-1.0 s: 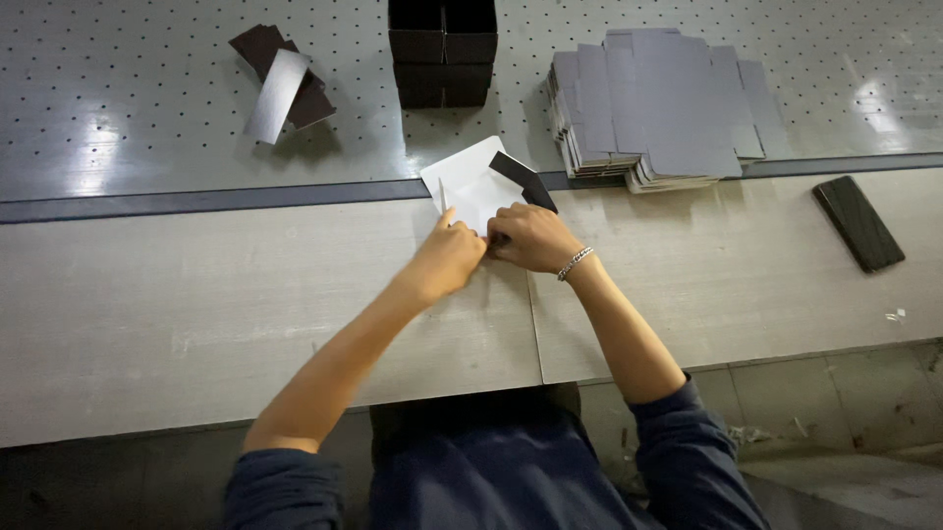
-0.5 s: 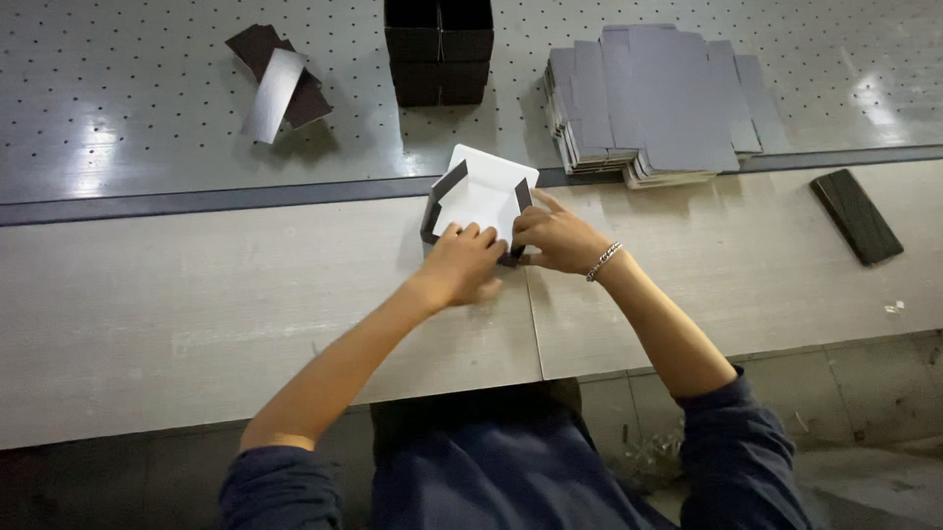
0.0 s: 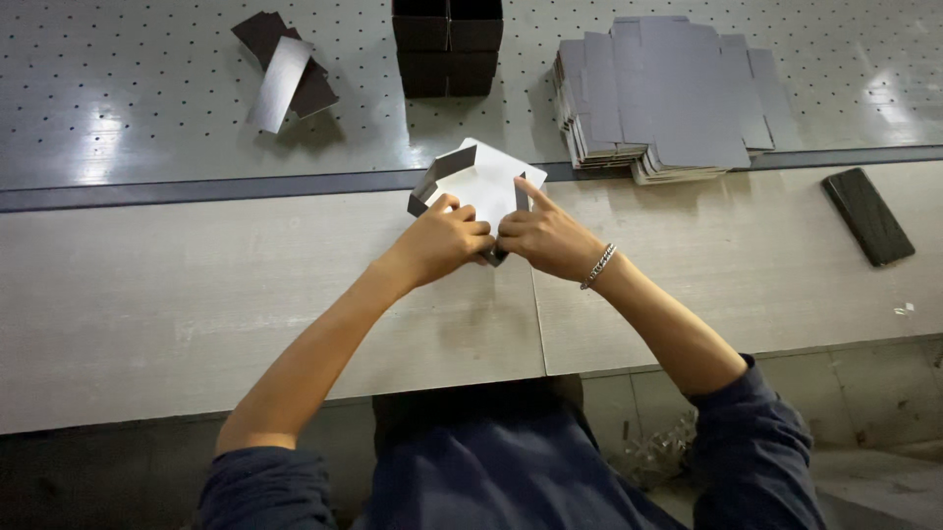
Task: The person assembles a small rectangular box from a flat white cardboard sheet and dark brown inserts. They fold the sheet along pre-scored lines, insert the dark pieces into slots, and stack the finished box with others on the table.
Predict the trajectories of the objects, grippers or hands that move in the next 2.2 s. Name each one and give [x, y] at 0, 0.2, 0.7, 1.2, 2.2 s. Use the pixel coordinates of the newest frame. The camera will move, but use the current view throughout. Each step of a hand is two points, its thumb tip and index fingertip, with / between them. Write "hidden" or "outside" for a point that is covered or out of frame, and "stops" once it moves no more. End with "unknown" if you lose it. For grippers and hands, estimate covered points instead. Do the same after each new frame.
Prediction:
partly folded white and dark brown cardboard box: [477, 200] [476, 202] [495, 221] [496, 224] [507, 224]
left hand: [478, 265]/[487, 245] [482, 265]/[483, 242] [495, 281]/[497, 266] [499, 279]/[505, 268] [515, 303]/[500, 271]
right hand: [515, 240]/[502, 246] [513, 240]/[499, 244] [520, 269]/[515, 271] [522, 268]/[522, 273] [537, 279]/[522, 270]

